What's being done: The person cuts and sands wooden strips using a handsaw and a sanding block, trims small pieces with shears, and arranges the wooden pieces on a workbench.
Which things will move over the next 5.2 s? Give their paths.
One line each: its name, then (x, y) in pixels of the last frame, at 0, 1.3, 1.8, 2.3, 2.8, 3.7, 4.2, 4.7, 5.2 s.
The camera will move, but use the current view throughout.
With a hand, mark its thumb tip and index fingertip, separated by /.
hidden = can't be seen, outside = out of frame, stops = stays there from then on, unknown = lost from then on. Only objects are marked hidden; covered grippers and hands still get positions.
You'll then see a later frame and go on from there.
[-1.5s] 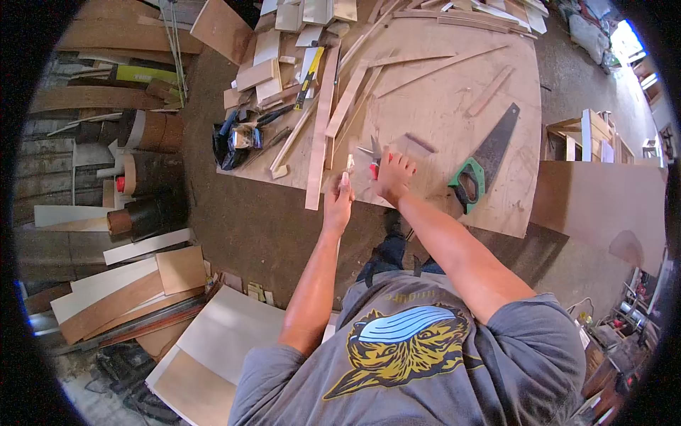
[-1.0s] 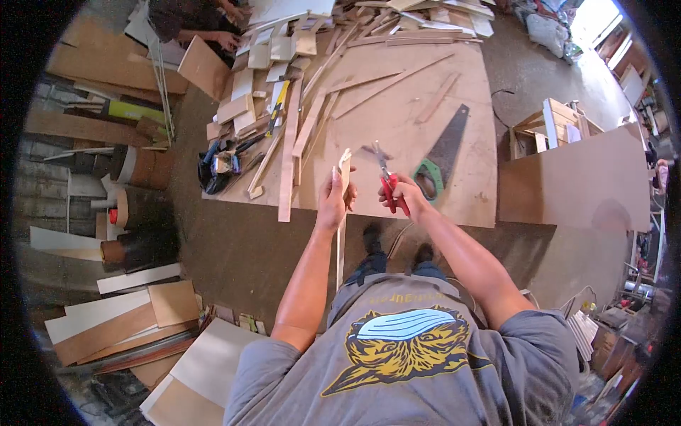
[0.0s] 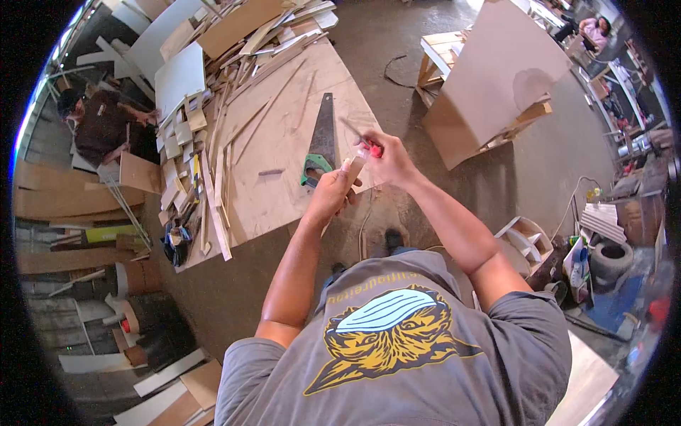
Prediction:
red-handled shears: (366, 143) (328, 207) (336, 199) (353, 191) (351, 199) (353, 202) (354, 200) (353, 189) (306, 188)
long thin wooden strip: (332, 213) (321, 227) (328, 213) (336, 214) (343, 214) (343, 221) (340, 222) (328, 214) (260, 197)
left hand: (349, 162)/(358, 185) (296, 187)/(321, 184) (307, 180)/(330, 181) (318, 179)/(334, 181) (327, 179)/(343, 178) (328, 180)/(341, 188) (329, 181)/(340, 189) (314, 173)/(330, 181) (258, 191)/(259, 198)
right hand: (363, 152)/(360, 143) (331, 222)/(342, 203) (340, 213)/(350, 195) (351, 206)/(362, 190) (356, 214)/(366, 198) (354, 215)/(367, 201) (355, 213)/(368, 198) (349, 200)/(361, 189) (306, 197)/(311, 180)

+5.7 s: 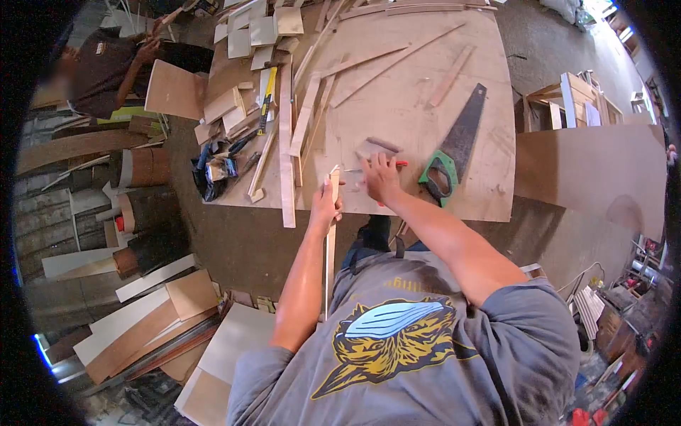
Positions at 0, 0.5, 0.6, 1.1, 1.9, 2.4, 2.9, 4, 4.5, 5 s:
small sanding block: (383, 145) (367, 138) (365, 152) (439, 179) (498, 185) (508, 183) (510, 187) (533, 162) (511, 132) (405, 155)
long thin wooden strip: (331, 240) (329, 215) (346, 224) (468, 272) (522, 296) (542, 268) (545, 272) (535, 291) (490, 225) (389, 165)
left hand: (328, 180)/(342, 183) (342, 157)/(357, 165) (355, 156)/(367, 165) (431, 182)/(438, 192) (477, 201)/(478, 208) (486, 204)/(471, 212) (486, 200)/(487, 203) (486, 209)/(485, 219) (422, 211)/(417, 218) (359, 168)/(361, 176)
right hand: (363, 179)/(367, 161) (375, 145)/(371, 137) (378, 157)/(371, 145) (454, 187)/(450, 176) (507, 193)/(505, 182) (517, 194)/(516, 182) (518, 197)/(519, 186) (530, 173)/(526, 182) (507, 138)/(504, 142) (401, 167)/(402, 161)

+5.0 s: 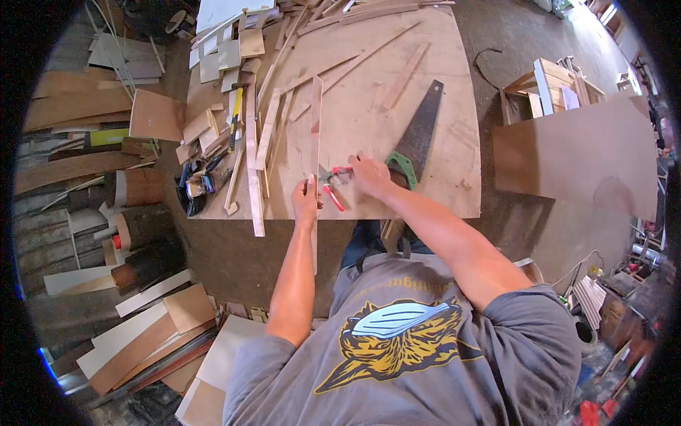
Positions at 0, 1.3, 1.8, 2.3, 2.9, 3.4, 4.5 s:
red-handled shears: (331, 181) (370, 129) stops
green-handled handsaw: (416, 138) (416, 138) (416, 138) (416, 138) (416, 138) (416, 138) (433, 158)
small sanding block: (358, 160) (395, 121) (393, 111) (392, 97) (414, 127) (401, 166) (390, 152)
long thin wooden strip: (316, 170) (344, 98) (344, 98) (344, 98) (337, 116) stops
long thin wooden strip: (365, 58) (365, 58) (366, 50) (398, 78) (403, 115) (395, 135) (404, 129)
left hand: (311, 176)/(316, 184) (322, 104)/(313, 96) (327, 100)/(324, 105) (362, 126)/(366, 136) (337, 129)/(326, 124) (394, 120)/(398, 132) (380, 161)/(374, 169)
right hand: (353, 171)/(355, 165) (396, 124)/(403, 125) (389, 113)/(394, 122) (376, 101)/(379, 106) (403, 137)/(402, 132) (395, 177)/(392, 169) (431, 201)/(439, 196)

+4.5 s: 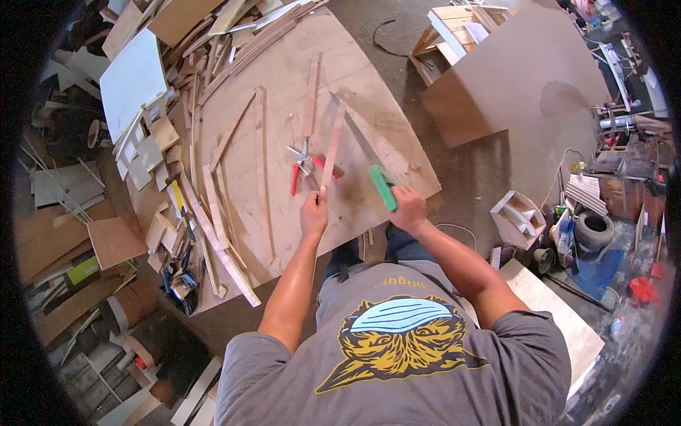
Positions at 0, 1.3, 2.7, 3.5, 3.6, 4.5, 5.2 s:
green-handled handsaw: (371, 160) (467, 176) (458, 173) (448, 180) (449, 180) (448, 183) (451, 185)
long thin wooden strip: (332, 149) (376, 142) (379, 115) (371, 114) (371, 114) (370, 115) (366, 117)
left hand: (324, 191)/(323, 199) (386, 142)/(380, 138) (421, 125)/(404, 112) (418, 122)/(401, 110) (418, 121)/(401, 110) (412, 122)/(400, 111) (413, 122)/(400, 111)
right hand: (387, 203)/(392, 194) (476, 195)/(480, 198) (482, 192)/(485, 188) (473, 198)/(476, 202) stops

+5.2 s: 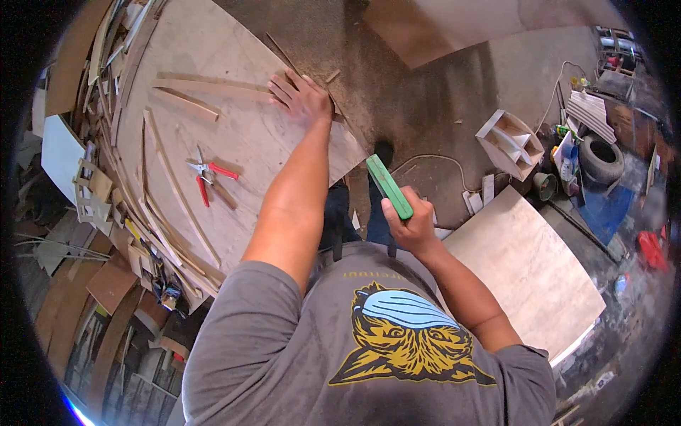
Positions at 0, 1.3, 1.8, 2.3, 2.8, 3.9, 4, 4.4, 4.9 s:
green-handled handsaw: (369, 159) (367, 144) (363, 130) (363, 138) (367, 141) (354, 128) (373, 149) (367, 137) (375, 146)
right hand: (383, 202)/(394, 203) (382, 184)/(391, 184) (378, 170)/(387, 173) (376, 171)/(387, 176) (375, 174)/(386, 176) (371, 171)/(380, 170) (382, 184)/(390, 184) (379, 177)/(390, 179) (387, 185)/(396, 184)

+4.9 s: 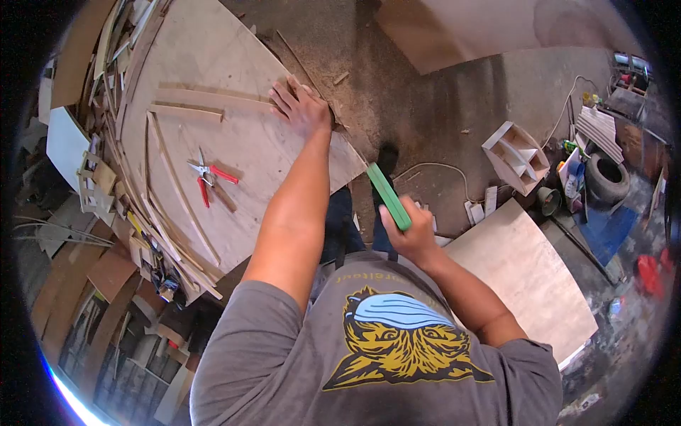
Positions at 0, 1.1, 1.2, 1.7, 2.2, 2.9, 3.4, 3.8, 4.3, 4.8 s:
green-handled handsaw: (370, 167) (401, 154) (401, 158) (426, 149) (429, 177) (467, 171) (411, 162) (389, 141) (355, 117) (349, 122)
long thin wooden strip: (249, 101) (254, 105) (254, 105) (238, 138) (224, 175) (161, 281) (234, 186) (289, 201) (331, 181) (338, 189)
left hand: (306, 87)/(289, 76) (333, 136)/(329, 121) (335, 131)/(330, 122) (370, 126)/(357, 121) (391, 200)/(367, 188) (109, 304)/(198, 260) (134, 236)/(153, 249) (194, 257)/(209, 263) (281, 226)/(278, 225) (328, 112)/(317, 93)
right hand: (380, 208)/(389, 207) (404, 190)/(415, 193) (404, 195)/(414, 199) (394, 177)/(410, 178) (406, 208)/(414, 202) (444, 202)/(450, 197) (394, 150)/(399, 163) (374, 129)/(385, 135) (341, 130)/(348, 126) (340, 137)/(353, 129)

